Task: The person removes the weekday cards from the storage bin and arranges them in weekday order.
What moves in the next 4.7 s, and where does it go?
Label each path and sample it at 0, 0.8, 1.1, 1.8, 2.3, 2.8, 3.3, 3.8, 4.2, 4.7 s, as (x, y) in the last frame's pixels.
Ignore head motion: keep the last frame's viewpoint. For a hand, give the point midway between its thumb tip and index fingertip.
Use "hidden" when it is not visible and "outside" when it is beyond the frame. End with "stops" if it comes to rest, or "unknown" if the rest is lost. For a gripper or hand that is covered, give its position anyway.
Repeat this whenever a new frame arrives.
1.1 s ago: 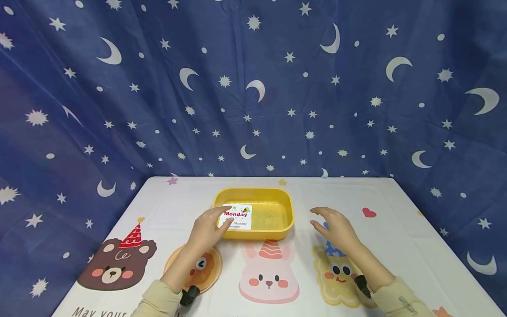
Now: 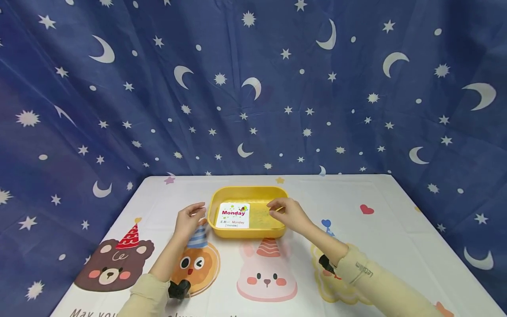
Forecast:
white Monday card: (233, 216) (233, 216) (233, 216) (233, 216) (232, 215) (231, 214) (234, 212) (240, 209) (248, 207) (263, 208)
right hand: (268, 210) (251, 211) (246, 210) (248, 208) (249, 204) (243, 210) (249, 209) (252, 204) (259, 202) (276, 202)

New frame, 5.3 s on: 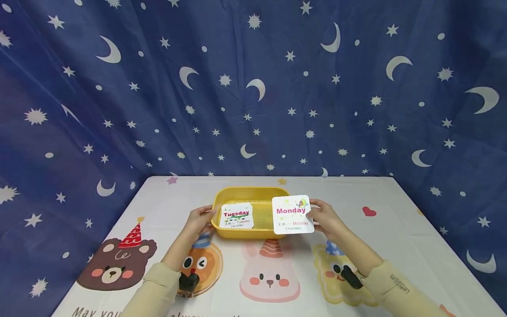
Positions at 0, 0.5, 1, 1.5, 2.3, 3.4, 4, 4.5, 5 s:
white Monday card: (292, 215) (312, 213) (318, 206) (310, 201) (306, 200) stops
right hand: (305, 208) (324, 208) (330, 202) (320, 197) (316, 198) (315, 192) (306, 189) (288, 187) (264, 200)

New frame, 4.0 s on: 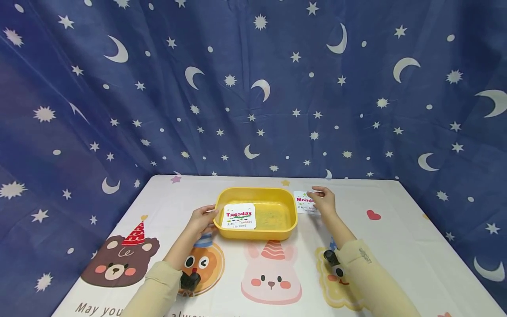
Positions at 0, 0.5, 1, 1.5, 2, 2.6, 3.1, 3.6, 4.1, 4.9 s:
white Tuesday card: (239, 216) (239, 216) (239, 216) (239, 216) (238, 216) (237, 215) (238, 215) (243, 216) (247, 215) (253, 209)
right hand: (310, 190) (291, 189) (267, 201) (258, 209) (253, 212) (251, 211) (250, 212) (257, 212) (258, 209) (264, 203)

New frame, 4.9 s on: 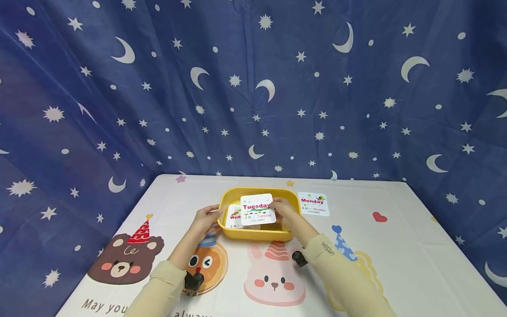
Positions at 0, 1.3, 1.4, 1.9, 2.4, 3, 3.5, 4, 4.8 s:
white Tuesday card: (257, 210) (280, 213) (284, 214) (304, 219) (327, 221) (347, 214) (348, 209) (349, 204) (347, 208)
right hand: (268, 203) (292, 205) (296, 205) (314, 210) (336, 214) (359, 211) unknown

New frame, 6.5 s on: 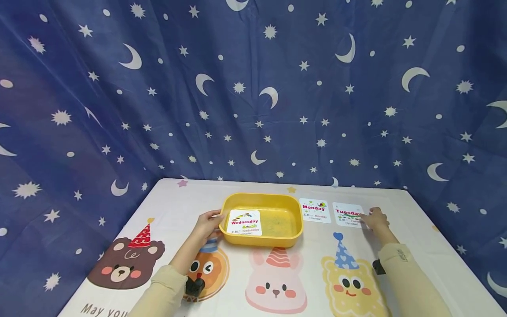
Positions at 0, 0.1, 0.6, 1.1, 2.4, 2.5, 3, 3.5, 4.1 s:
right hand: (366, 213) (367, 212) (353, 206) (330, 198) (277, 204) (273, 206) (262, 214) (260, 218) (257, 219)

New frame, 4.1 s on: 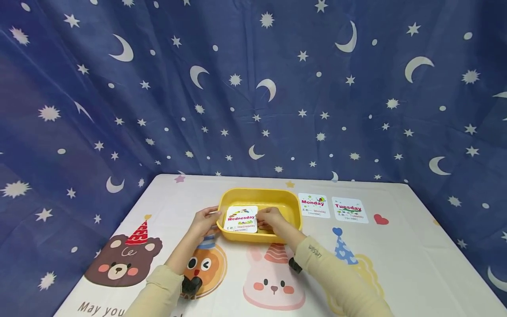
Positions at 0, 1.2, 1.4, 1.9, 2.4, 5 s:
white Wednesday card: (241, 219) (246, 216) (247, 215) (251, 208) (262, 209) hidden
right hand: (255, 215) (258, 216) (259, 214) (263, 207) (275, 207) unknown

